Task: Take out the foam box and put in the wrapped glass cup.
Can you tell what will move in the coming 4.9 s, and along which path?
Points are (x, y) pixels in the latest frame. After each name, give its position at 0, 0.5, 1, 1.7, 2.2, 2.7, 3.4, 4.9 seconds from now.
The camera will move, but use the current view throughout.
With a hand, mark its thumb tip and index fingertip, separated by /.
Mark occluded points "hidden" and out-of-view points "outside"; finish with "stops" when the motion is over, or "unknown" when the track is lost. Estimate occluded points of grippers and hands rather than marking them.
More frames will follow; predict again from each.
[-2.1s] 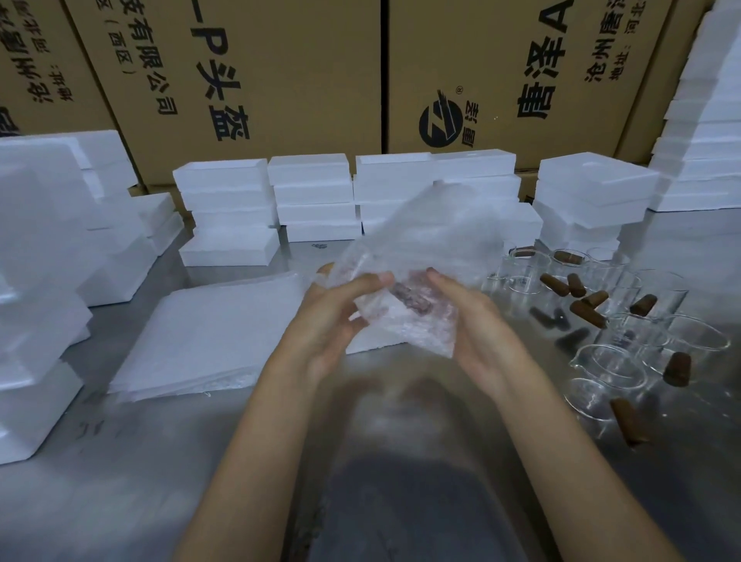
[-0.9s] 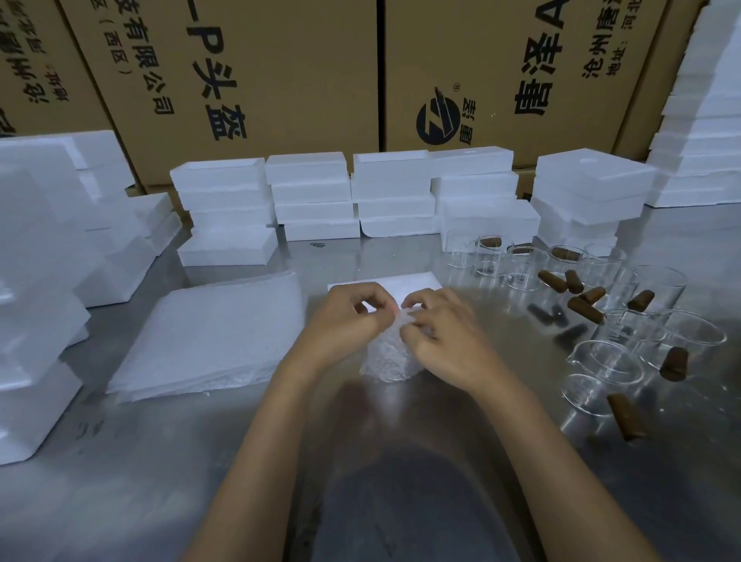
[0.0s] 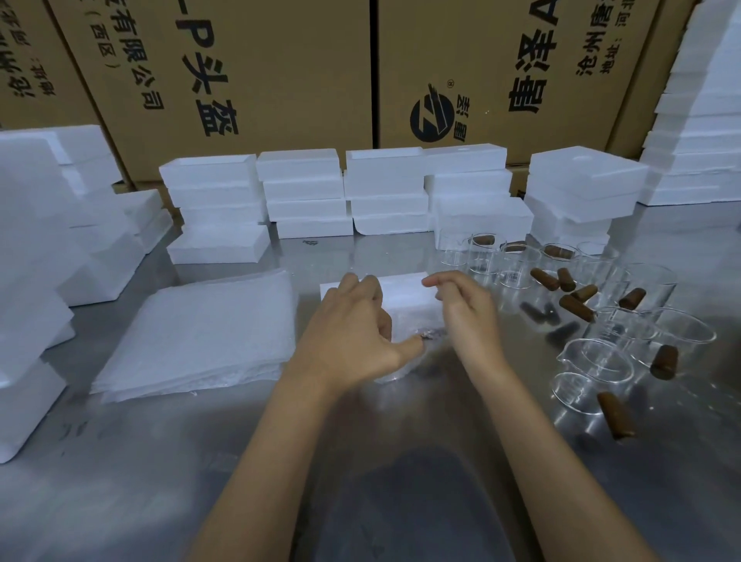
glass cup in bubble wrap: (399, 351) (351, 258) (368, 297) (343, 290) (343, 290) (343, 290) hidden hidden
white foam box base: (388, 306) (382, 313) (382, 320) (358, 319) (356, 324) (356, 324) (356, 324) (374, 302)
white foam box lid: (220, 245) (220, 245) (220, 245) (223, 242) (276, 252) (306, 218) (366, 286) (380, 266)
left hand: (424, 336)/(386, 344) (366, 275)/(338, 254) (365, 306)/(362, 276) (265, 250)/(242, 220) (281, 269)/(270, 240) (326, 244)/(305, 195) (384, 317)/(381, 253) (381, 313)/(391, 235)
right hand: (445, 291)/(421, 286) (429, 298)/(421, 309) (415, 311)/(414, 311) (406, 290)/(417, 280) (426, 285)/(423, 283) (434, 283)/(428, 280) (463, 273)/(445, 283) (418, 303)/(424, 286)

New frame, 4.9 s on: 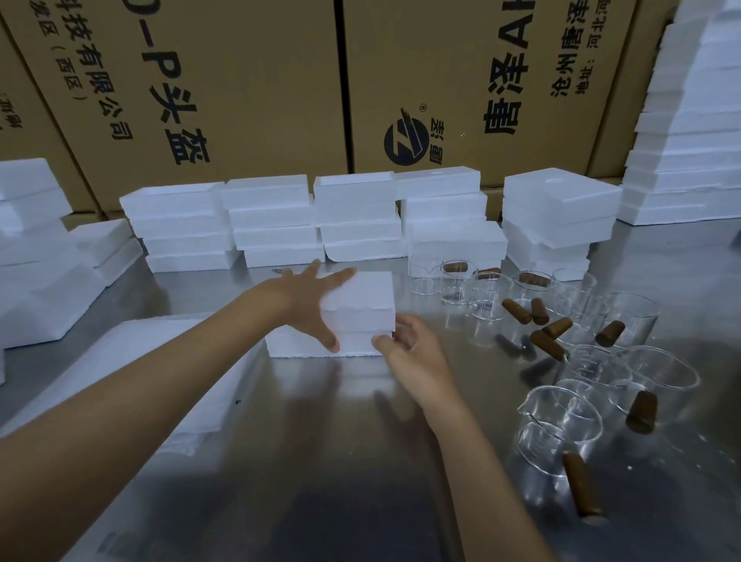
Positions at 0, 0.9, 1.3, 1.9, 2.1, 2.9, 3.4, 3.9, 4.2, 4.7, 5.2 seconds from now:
white foam box base: (331, 338) (306, 314) (188, 296) (140, 302) stops
white foam box lid: (333, 301) (303, 284) (185, 269) (135, 274) stops
white foam box base: (354, 192) (354, 192) (354, 192) (354, 192) (354, 192) (356, 188) (348, 244) (333, 356) (323, 354) (246, 375) (246, 375)
bubble wrap sheet: (145, 377) (145, 377) (145, 377) (145, 377) (145, 377) (145, 377) (145, 377) (145, 377) (145, 377) (145, 377) (72, 410)
left hand: (337, 352)/(351, 265) (342, 311)/(373, 276) (235, 296)/(255, 254) (223, 306)/(220, 297) (233, 313)/(230, 308) (329, 201)/(328, 175) (315, 261)/(313, 250) (305, 373)/(314, 352) (310, 379)/(319, 349) (231, 350)/(245, 317) (152, 377)/(150, 390)
right hand: (377, 340)/(386, 320) (426, 328)/(407, 325) (428, 329)/(408, 327) (431, 330)/(407, 326) (430, 331)/(407, 328) (410, 325)/(393, 332) (421, 328)/(403, 326) (449, 319)/(477, 303) (479, 319)/(535, 308) (485, 306)/(483, 318) (487, 313)/(481, 322)

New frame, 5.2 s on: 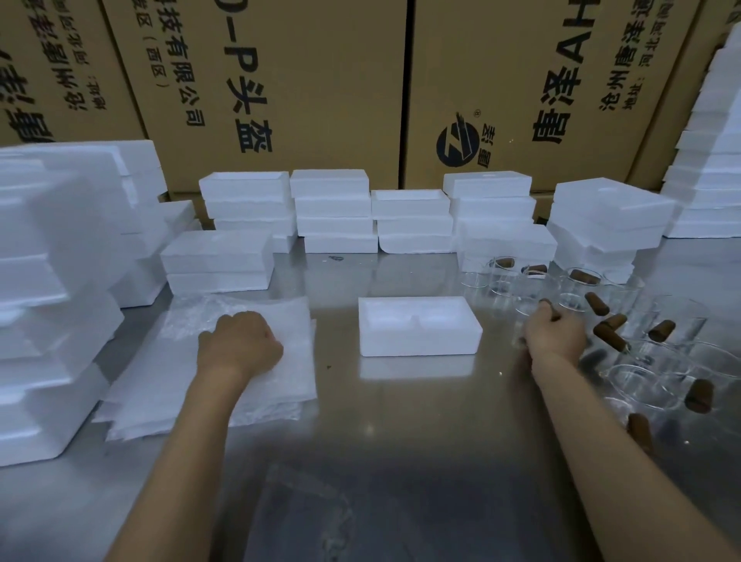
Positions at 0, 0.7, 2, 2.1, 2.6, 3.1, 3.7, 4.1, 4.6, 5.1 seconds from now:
glass cup with wooden handle: (531, 294) (400, 279) (378, 307) (385, 303) (392, 305) (393, 295) (381, 308) (355, 300) (407, 355) (403, 367)
bubble wrap sheet: (218, 357) (301, 340) (337, 326) (333, 313) (381, 312) (405, 325) (409, 331) (388, 265) (425, 326) (410, 351)
left hand: (257, 339)/(258, 350) (335, 317)/(339, 327) (364, 308)/(370, 310) (376, 304)/(381, 303) (335, 272)/(343, 261) (367, 281)/(361, 270) (388, 303)/(367, 283) (358, 285)/(365, 273) (409, 378)/(412, 336) (400, 358)/(407, 348)
right hand: (546, 306)/(537, 314) (436, 308)/(423, 310) (414, 328)/(402, 338) (424, 322)/(408, 338) (427, 320)/(411, 319) (418, 328)/(397, 325) (417, 328)/(409, 333) (439, 335)/(430, 316) (441, 323)/(443, 327) (426, 343)/(435, 323)

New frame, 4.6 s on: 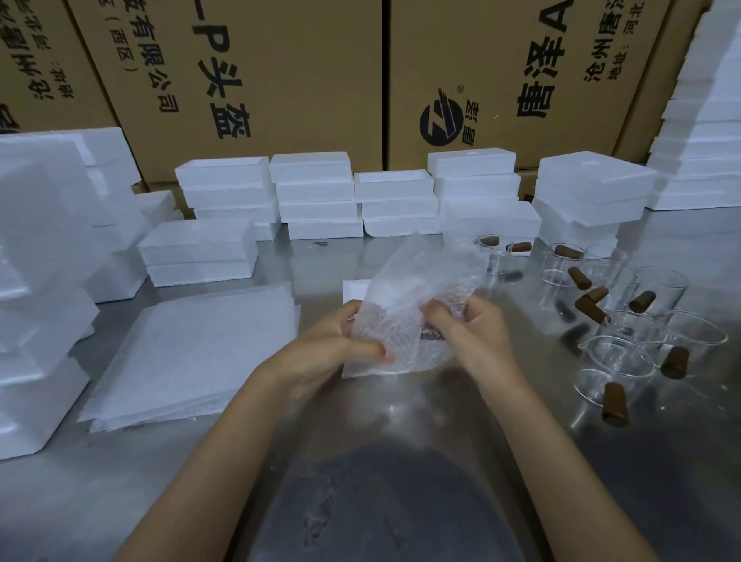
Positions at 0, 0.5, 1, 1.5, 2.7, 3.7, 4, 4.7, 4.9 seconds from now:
white foam box base: (382, 304) (382, 304) (382, 304) (382, 304) (382, 304) (388, 331) (387, 335) (416, 326) (411, 326)
glass cup with wooden handle: (388, 336) (384, 348) (373, 351) (369, 353) (382, 347) (364, 307) (366, 315) (392, 305) (403, 303)
bubble wrap sheet: (408, 307) (393, 333) (375, 344) (366, 358) (384, 350) (371, 303) (373, 309) (405, 298) (418, 295)
left hand: (389, 359)/(393, 317) (380, 339)/(388, 329) (371, 326)/(376, 333) (362, 317)/(377, 337) (409, 351)/(378, 355) (364, 320)/(357, 296) (366, 325)/(358, 306) (403, 311)/(387, 281) (407, 273)/(407, 267)
right hand: (421, 303)/(423, 307) (407, 324)/(415, 303) (395, 329)/(381, 329) (394, 331)/(379, 346) (444, 308)/(432, 286) (406, 337)/(417, 336) (407, 338)/(417, 339) (455, 295)/(451, 293) (465, 292)/(465, 283)

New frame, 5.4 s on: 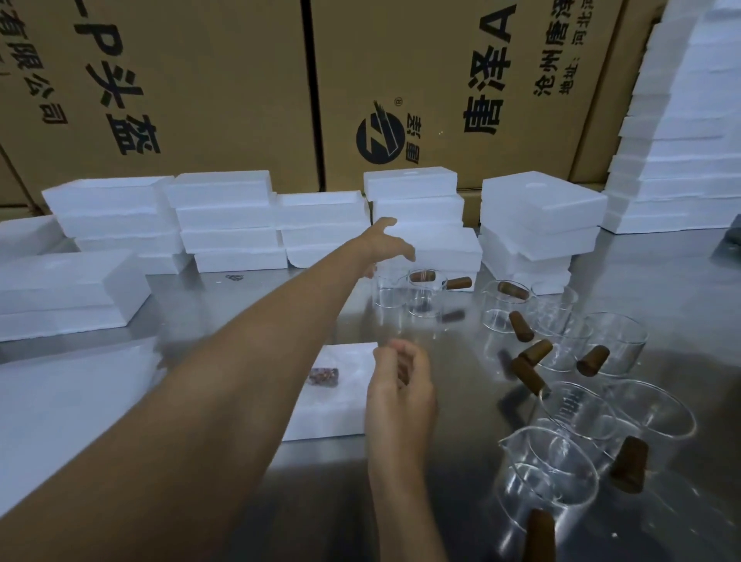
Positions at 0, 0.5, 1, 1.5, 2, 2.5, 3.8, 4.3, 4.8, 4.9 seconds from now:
white foam box base: (330, 396) (330, 396) (330, 396) (330, 396) (330, 396) (317, 397) (317, 381) (318, 374) (232, 295) (195, 270)
white foam box lid: (431, 247) (427, 240) (357, 248) (296, 342) (297, 357) (297, 353) (309, 339) (310, 332) (217, 249) (181, 228)
left hand: (414, 258)/(397, 225) (387, 249)/(383, 241) (300, 251)/(295, 243) (228, 364)/(221, 351) (218, 377)/(209, 365) (208, 363)/(213, 364) (214, 342)/(235, 323) (250, 336)/(245, 323) (40, 275)/(32, 249) (45, 322)/(37, 301)
right hand: (384, 349)/(385, 337) (383, 349)/(378, 343) (388, 346)/(380, 345) (361, 329)/(371, 310) (358, 348)/(371, 331) (347, 358)/(366, 336) (341, 349)/(361, 345) (332, 346)/(352, 356) (225, 250)/(231, 254) (170, 226)/(201, 237)

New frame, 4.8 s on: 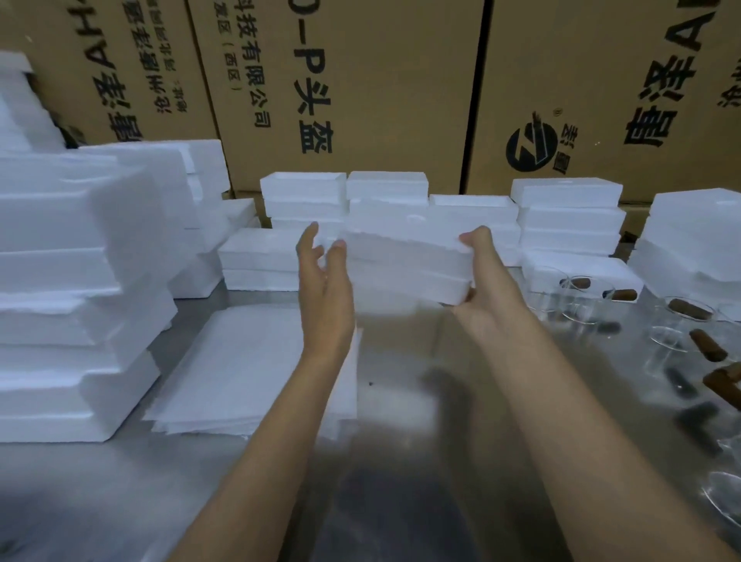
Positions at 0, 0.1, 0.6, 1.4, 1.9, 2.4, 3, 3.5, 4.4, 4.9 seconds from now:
white foam box base: (405, 278) (371, 253) (283, 237) (276, 240) stops
white foam box lid: (408, 238) (374, 217) (282, 209) (276, 211) stops
white foam box base: (303, 187) (303, 187) (303, 187) (303, 187) (307, 184) (320, 126) (424, 318) (452, 341) stops
glass cup with wooden handle: (581, 302) (581, 302) (581, 302) (581, 302) (581, 302) (581, 302) (581, 302) (579, 303) (551, 314) (540, 283)
bubble wrap sheet: (249, 369) (249, 369) (249, 369) (249, 369) (249, 369) (249, 369) (249, 369) (249, 369) (260, 357) (352, 347)
left hand: (337, 241)/(323, 223) (313, 277)/(303, 261) (334, 316)/(333, 317) (340, 306)/(333, 294) (351, 187)/(341, 175) (349, 162)/(342, 136) (481, 337)/(470, 315) (353, 323)/(355, 302) (324, 309)/(338, 311) (398, 330)/(405, 315)
right hand: (453, 237)/(448, 242) (407, 215)/(410, 225) (301, 188)/(318, 214) (457, 329)/(454, 329) (460, 316)/(462, 317) (459, 317)/(461, 317) (532, 304)/(525, 293) (573, 318)/(589, 294) (571, 325)/(572, 333) (564, 319)/(542, 330)

